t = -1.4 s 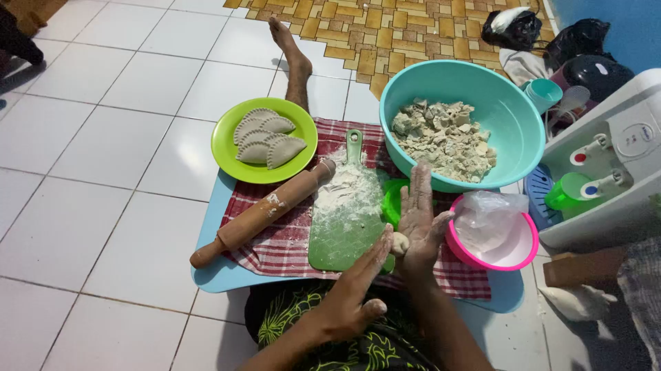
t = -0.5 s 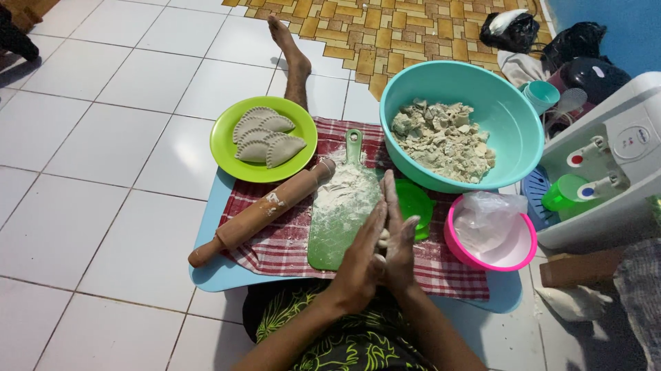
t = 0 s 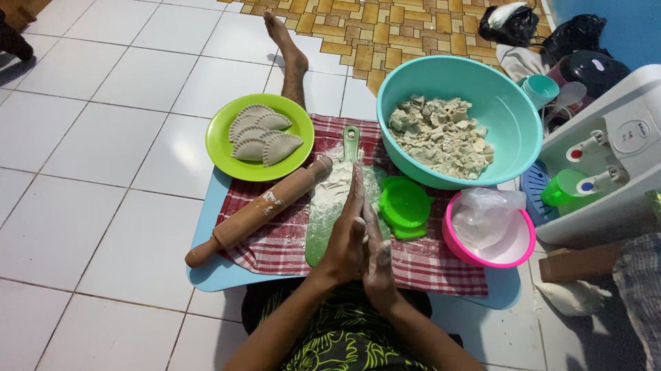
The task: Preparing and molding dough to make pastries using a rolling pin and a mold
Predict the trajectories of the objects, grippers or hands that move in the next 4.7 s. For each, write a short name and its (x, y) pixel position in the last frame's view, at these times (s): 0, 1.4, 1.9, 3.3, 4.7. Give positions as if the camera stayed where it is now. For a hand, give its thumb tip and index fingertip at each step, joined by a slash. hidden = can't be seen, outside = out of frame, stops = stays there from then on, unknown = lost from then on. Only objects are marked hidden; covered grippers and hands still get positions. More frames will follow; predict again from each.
small dough ball: hidden (381, 231) (380, 241) (373, 240) (393, 236)
left hand: (359, 221)/(362, 164) (374, 242)/(388, 197) (375, 263)/(374, 233) (376, 260)/(370, 220) (385, 266)/(385, 213)
right hand: (389, 236)/(370, 198) (409, 188)/(397, 159) (431, 181)/(394, 149) (409, 191)/(392, 154) (424, 205)/(403, 168)

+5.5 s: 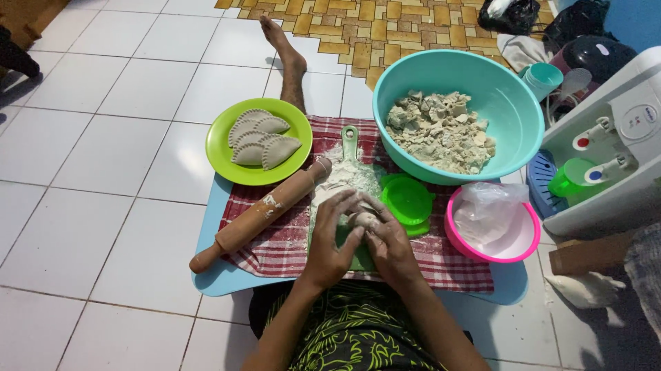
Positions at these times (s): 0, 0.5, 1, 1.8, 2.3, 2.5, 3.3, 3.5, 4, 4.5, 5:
small dough ball: (362, 220) (355, 226) (358, 228) (359, 226) (365, 224) (365, 226) (359, 231) (348, 225) (365, 221) (352, 235) (361, 227)
left hand: (362, 228)/(359, 193) (366, 233)/(357, 212) (368, 235)/(355, 213) (360, 230)/(360, 216) (367, 245)/(358, 203) (364, 241)/(363, 208) (361, 234)/(366, 219) (359, 229)/(353, 215) (368, 239)/(359, 205) (367, 237)/(353, 216) (361, 233)/(359, 214)
right hand: (373, 225)/(365, 194) (363, 231)/(362, 195) (363, 227)/(359, 203) (368, 231)/(351, 214) (370, 225)/(354, 214) (368, 226)/(355, 215) (356, 235)/(350, 225) (376, 245)/(351, 207) (371, 224)/(357, 214) (350, 244)/(347, 225) (360, 228)/(353, 197)

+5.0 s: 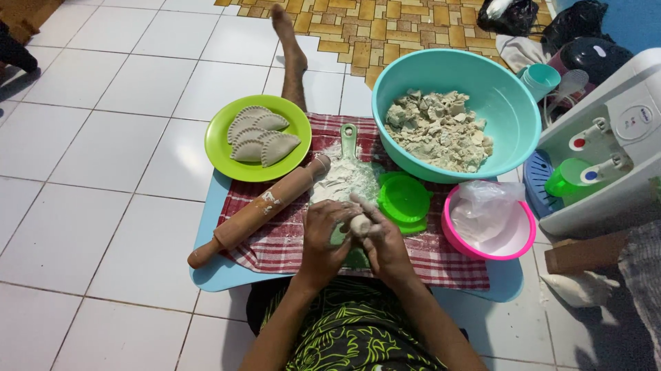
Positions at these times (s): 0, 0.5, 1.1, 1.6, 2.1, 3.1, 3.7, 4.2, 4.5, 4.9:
left hand: (359, 229)/(358, 211) (375, 237)/(364, 212) (363, 238)/(359, 200) (369, 234)/(349, 212) (362, 228)/(352, 212) (369, 239)/(357, 199) (369, 236)/(350, 205) (363, 228)/(348, 214) (371, 235)/(354, 201) (358, 232)/(343, 213)
right hand: (359, 224)/(352, 194) (365, 221)/(358, 213) (363, 225)/(358, 214) (360, 225)/(347, 216) (366, 227)/(345, 195) (365, 219)/(362, 214) (358, 225)/(353, 207) (360, 222)/(352, 205) (365, 221)/(366, 201) (360, 225)/(350, 208)

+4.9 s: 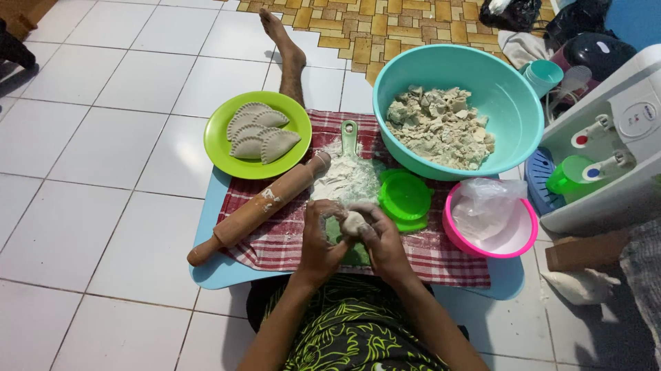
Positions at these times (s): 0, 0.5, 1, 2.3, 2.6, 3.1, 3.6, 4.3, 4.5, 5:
small dough ball: (352, 223) (360, 223) (368, 214) (350, 230) (361, 221) (359, 217) (352, 226) (353, 227) (360, 225) (365, 227)
left hand: (358, 230)/(343, 210) (359, 228)/(364, 207) (369, 234)/(360, 196) (367, 231)/(345, 212) (365, 230)/(362, 208) (365, 232)/(358, 195) (368, 229)/(349, 200) (369, 230)/(350, 203) (366, 237)/(368, 203) (375, 240)/(362, 210)
right hand: (360, 223)/(351, 205) (372, 216)/(357, 208) (373, 213)/(363, 201) (355, 230)/(355, 200) (370, 219)/(366, 197) (371, 216)/(367, 195) (358, 222)/(357, 198) (358, 232)/(352, 218) (370, 220)/(358, 215) (367, 226)/(364, 201)

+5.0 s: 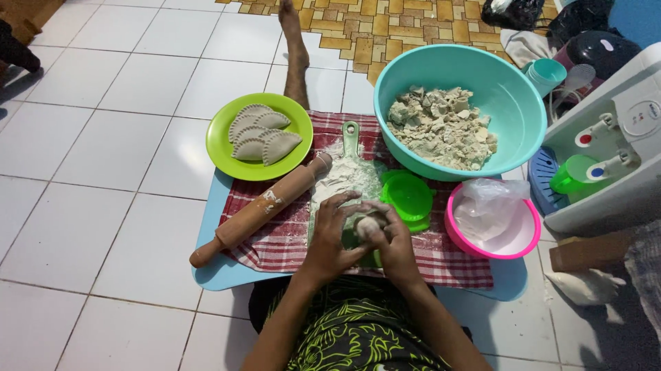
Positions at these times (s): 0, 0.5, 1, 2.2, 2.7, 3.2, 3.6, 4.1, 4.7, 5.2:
left hand: (377, 241)/(364, 211) (368, 232)/(355, 221) (368, 232)/(353, 225) (375, 237)/(379, 208) (369, 240)/(379, 218) (373, 237)/(364, 215) (370, 242)/(377, 209) (375, 233)/(370, 218) (382, 238)/(368, 214) (371, 238)/(375, 215)
right hand: (369, 227)/(366, 202) (366, 231)/(364, 202) (366, 231)/(362, 204) (383, 218)/(379, 200) (384, 216)/(376, 200) (371, 225)/(366, 205) (372, 223)/(369, 202) (376, 226)/(371, 203) (377, 227)/(376, 205) (379, 223)/(379, 203)

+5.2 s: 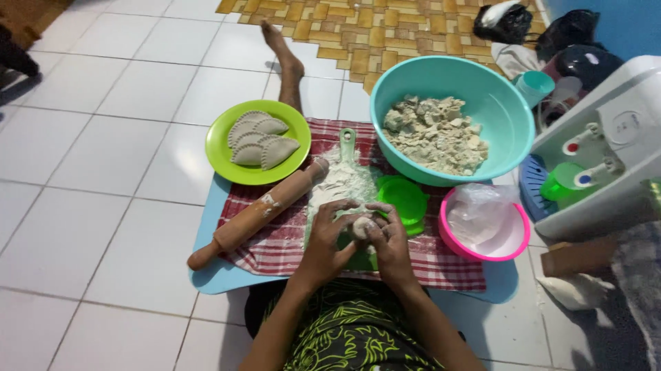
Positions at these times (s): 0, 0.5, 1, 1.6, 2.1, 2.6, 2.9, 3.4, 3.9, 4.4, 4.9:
small dough ball: (362, 228) (360, 228) (352, 232) (346, 237) (350, 235) (358, 229) (347, 239) (353, 236) (362, 233) (358, 227) (353, 237)
left hand: (362, 240)/(365, 217) (366, 242)/(368, 213) (360, 236)/(351, 219) (362, 236)/(347, 212) (358, 231)/(347, 210) (360, 237)/(359, 217) (362, 235)/(348, 221) (362, 239)/(357, 224) (360, 242)/(365, 212) (366, 237)/(356, 210) (365, 236)/(344, 219)
right hand: (370, 224)/(369, 206) (371, 221)/(366, 205) (357, 230)/(357, 207) (348, 239)/(350, 212) (357, 235)/(354, 208) (366, 230)/(361, 208) (356, 239)/(356, 211) (357, 236)/(350, 211) (365, 232)/(355, 230) (359, 234)/(351, 226) (354, 241)/(350, 234)

